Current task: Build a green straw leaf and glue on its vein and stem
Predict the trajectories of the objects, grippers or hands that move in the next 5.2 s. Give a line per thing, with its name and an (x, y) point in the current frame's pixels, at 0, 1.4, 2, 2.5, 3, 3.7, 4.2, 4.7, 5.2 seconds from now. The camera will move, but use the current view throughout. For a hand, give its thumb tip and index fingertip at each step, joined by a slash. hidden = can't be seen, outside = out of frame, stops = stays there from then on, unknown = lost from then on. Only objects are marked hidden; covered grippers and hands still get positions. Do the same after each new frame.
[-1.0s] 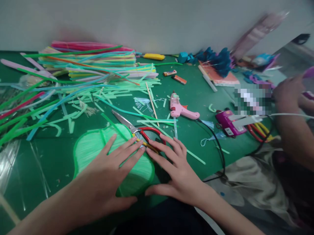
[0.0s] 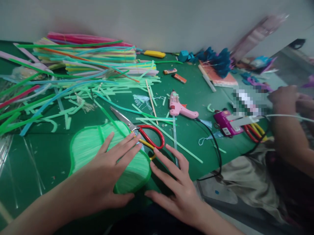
left hand: (129, 186)/(143, 147) (128, 187)/(138, 140) (110, 195)/(139, 153) (115, 193)/(132, 154) (118, 192)/(134, 156) (117, 189)/(133, 155) (123, 187)/(135, 154) stops
right hand: (150, 188)/(151, 166) (148, 181)/(145, 156) (130, 205)/(142, 151) (123, 200)/(141, 152) (125, 191)/(141, 151) (126, 190)/(142, 150) (130, 191)/(142, 151) (141, 181)/(143, 150) (148, 177)/(145, 150)

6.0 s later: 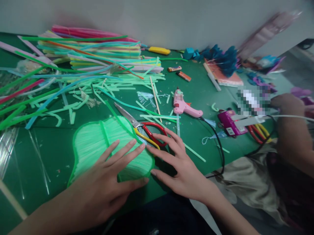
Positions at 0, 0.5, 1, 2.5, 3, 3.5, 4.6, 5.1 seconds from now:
green straw leaf: (111, 157) (111, 157) (110, 157) (97, 155) (98, 165) (96, 168) (118, 140) (100, 139)
left hand: (121, 182)/(153, 180) (123, 184)/(152, 182) (125, 182)/(140, 155) unknown
right hand: (155, 169)/(148, 149) (157, 163)/(146, 150) (154, 164)/(146, 149) (147, 186)/(134, 157) (137, 182)/(129, 160) (123, 125)/(113, 114) (142, 129)/(155, 125) (155, 103)/(163, 88)

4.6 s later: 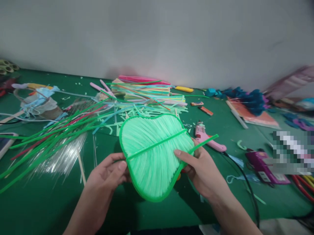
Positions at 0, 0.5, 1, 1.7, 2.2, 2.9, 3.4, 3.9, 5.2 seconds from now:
green straw leaf: (154, 155) (143, 151) (149, 139) (149, 139) (151, 140) (151, 140) (146, 139) (147, 140) (143, 141)
left hand: (129, 158)/(126, 155) (131, 155)/(126, 136) (141, 149)/(142, 142) (150, 157)/(146, 156) (151, 149)/(146, 154) (149, 150)/(146, 157) (155, 157)/(147, 142) (152, 161)/(142, 145) unknown
right hand: (174, 151)/(182, 150) (186, 134)/(191, 123) (158, 161)/(154, 165) (161, 161)/(157, 167) (163, 162)/(160, 168) (164, 164)/(160, 170) (159, 161)/(155, 167) (162, 165)/(159, 169) (160, 170)/(159, 168)

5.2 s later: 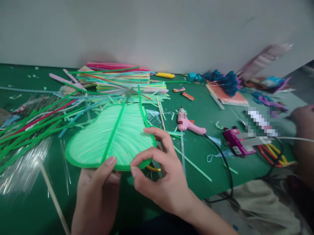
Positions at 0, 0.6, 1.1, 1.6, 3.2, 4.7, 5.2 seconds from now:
green straw leaf: (114, 138) (115, 140) (106, 138) (107, 139) (104, 136) (112, 164) (115, 157)
right hand: (136, 168)/(133, 167) (129, 167)/(121, 170) (127, 169)/(121, 171) (130, 172)/(126, 172) (130, 174)/(125, 177) (137, 177)/(127, 178) (154, 162)/(156, 167)

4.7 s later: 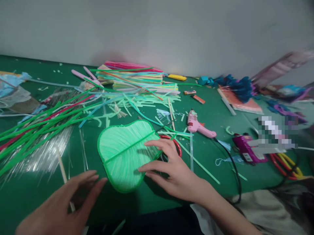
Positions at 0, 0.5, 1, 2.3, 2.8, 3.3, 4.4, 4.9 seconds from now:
green straw leaf: (128, 155) (129, 149) (129, 148) (124, 150) (123, 151) (123, 153) (119, 152) (119, 152)
pink hot glue gun: (197, 125) (197, 125) (197, 125) (197, 125) (194, 124) (207, 126) (140, 156) (139, 155)
right hand: (150, 169)/(141, 169) (168, 157)/(169, 162) (156, 162)/(150, 162) (205, 141)/(209, 142) (199, 131)/(197, 123) (188, 143)/(185, 138) (153, 163)/(153, 161) (151, 164)/(155, 160)

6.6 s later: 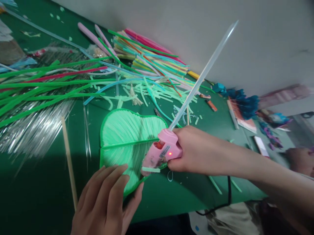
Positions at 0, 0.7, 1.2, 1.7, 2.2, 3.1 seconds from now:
pink hot glue gun: (163, 150) (167, 147) (170, 146) (175, 146) (177, 145) (186, 125)
right hand: (171, 162)/(181, 157) (175, 159)/(184, 155) (180, 157)/(186, 153) (183, 155)/(189, 152) (184, 155)/(193, 152) (182, 142)/(188, 142)

